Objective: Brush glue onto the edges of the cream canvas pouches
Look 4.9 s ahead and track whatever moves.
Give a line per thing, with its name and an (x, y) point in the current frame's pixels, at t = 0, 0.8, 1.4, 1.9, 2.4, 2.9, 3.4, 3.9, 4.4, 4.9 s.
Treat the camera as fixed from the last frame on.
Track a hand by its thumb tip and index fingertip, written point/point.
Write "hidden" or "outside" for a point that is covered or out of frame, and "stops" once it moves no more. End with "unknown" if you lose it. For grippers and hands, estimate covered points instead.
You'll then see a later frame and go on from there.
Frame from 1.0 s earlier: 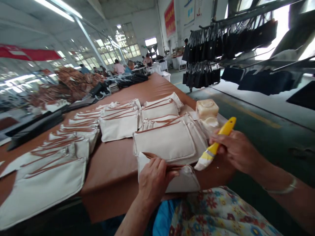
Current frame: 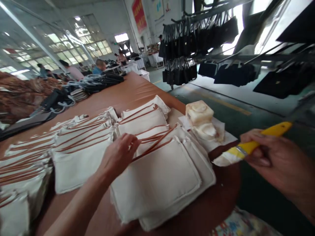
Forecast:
yellow glue brush: (251, 146) (256, 145) (290, 145) (257, 190) outside outside (255, 162) (225, 173) (276, 175) (282, 208)
cream canvas pouch: (157, 180) (185, 222) outside outside outside outside (159, 217) (176, 232) outside outside
left hand: (137, 140)/(136, 141) (197, 178)/(195, 176) outside/(214, 232) outside outside outside (173, 181)/(168, 176) (196, 204)/(196, 203) outside outside
right hand: (255, 136)/(256, 143) (250, 139)/(242, 147) (285, 138)/(267, 147) (269, 180)/(255, 184) unknown

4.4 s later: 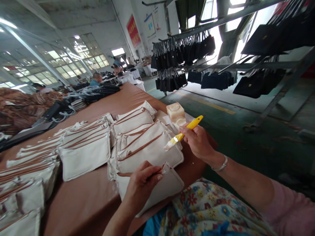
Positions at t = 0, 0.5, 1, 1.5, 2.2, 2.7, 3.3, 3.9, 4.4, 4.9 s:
yellow glue brush: (184, 133) (179, 144) (186, 135) (192, 128) (188, 123) (187, 129) (198, 126) (231, 112) (199, 115) (202, 118)
cream canvas pouch: (153, 187) (154, 191) (97, 193) (83, 160) stops
cream canvas pouch: (148, 152) (148, 152) (148, 152) (148, 152) (158, 158) (165, 167) (174, 182) (134, 157) (141, 161) (147, 162)
left hand: (162, 173)/(164, 173) (161, 181)/(160, 180) (81, 173)/(82, 178) (117, 129)/(118, 129) (166, 142)/(168, 142) (172, 152)/(172, 155) (174, 165)/(173, 168) (102, 146)/(107, 147) (135, 141)/(134, 143) (140, 151)/(141, 151)
right hand: (179, 128)/(181, 135) (177, 140)/(179, 148) unknown

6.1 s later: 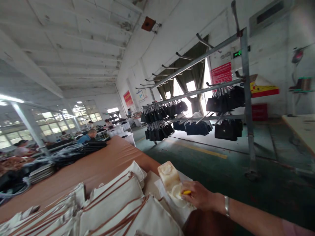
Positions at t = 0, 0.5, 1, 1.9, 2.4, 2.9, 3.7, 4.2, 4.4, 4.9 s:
yellow glue brush: (184, 193) (192, 197) (184, 222) outside outside (198, 225) (202, 207) (200, 225) (203, 210) outside
right hand: (183, 196)/(183, 196) (190, 196)/(190, 199) (176, 224)/(176, 226) outside unknown

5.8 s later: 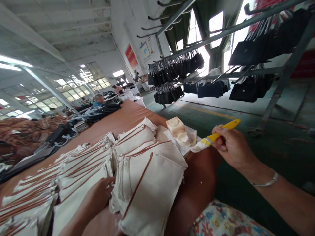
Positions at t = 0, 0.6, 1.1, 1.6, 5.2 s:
yellow glue brush: (215, 136) (175, 139) (174, 143) (177, 153) (222, 146)
cream canvas pouch: (153, 195) (159, 188) (170, 197) (177, 206) (86, 196)
left hand: (119, 185)/(120, 179) (159, 162)/(161, 160) (170, 173)/(168, 173) (175, 186)/(164, 184) (145, 199)/(147, 191)
right hand: (215, 129)/(217, 134) (173, 132)/(177, 139) (170, 139)/(174, 144) (171, 147)/(178, 154) (222, 137)/(221, 146)

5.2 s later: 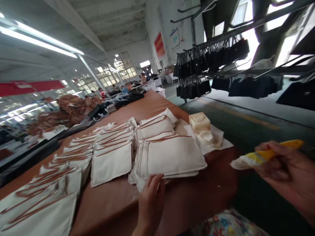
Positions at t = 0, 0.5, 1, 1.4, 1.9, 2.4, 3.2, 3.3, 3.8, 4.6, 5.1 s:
yellow glue brush: (266, 155) (266, 152) (266, 149) (260, 128) (236, 126) (219, 125) (217, 137) (219, 139) (219, 141) (211, 154) (221, 159)
cream canvas pouch: (175, 156) (174, 161) (185, 152) (182, 173) (165, 183) (164, 174) (173, 164) (171, 163) (181, 181) (194, 198) (205, 214)
left hand: (160, 181)/(163, 175) (183, 141)/(181, 142) (184, 139)/(182, 136) (170, 153)/(169, 154) (173, 159)/(172, 154) (174, 154)/(176, 156) (178, 151)/(178, 154) (177, 152)/(177, 155) (182, 161)/(182, 159) (192, 182)/(194, 182) (191, 185)/(191, 186)

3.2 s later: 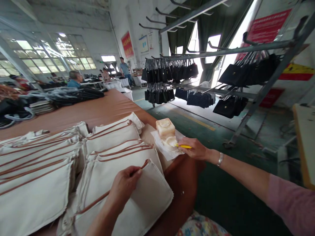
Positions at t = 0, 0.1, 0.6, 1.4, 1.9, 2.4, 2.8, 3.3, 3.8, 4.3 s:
yellow glue brush: (183, 146) (186, 148) (188, 154) (180, 171) (191, 178) (234, 145) (189, 159) (162, 155) (162, 171) (169, 188)
cream canvas pouch: (133, 203) (132, 202) (138, 228) outside outside outside (124, 217) (129, 230) outside outside
left hand: (145, 169)/(144, 171) (144, 170)/(144, 172) (148, 184)/(149, 180) (161, 215)/(163, 211) (159, 219)/(159, 218) (70, 208)/outside (125, 174)/(122, 177) (137, 184)/(140, 183) (141, 202)/(146, 196) (152, 232)/(149, 233)
right hand: (181, 147)/(179, 147) (184, 150)/(180, 149) (185, 151)/(184, 155) (178, 162)/(180, 170) (190, 164)/(190, 171) (236, 137)/(239, 143) (191, 152)/(193, 159) (160, 147)/(163, 153) (161, 159)/(164, 166) (165, 177)/(169, 184)

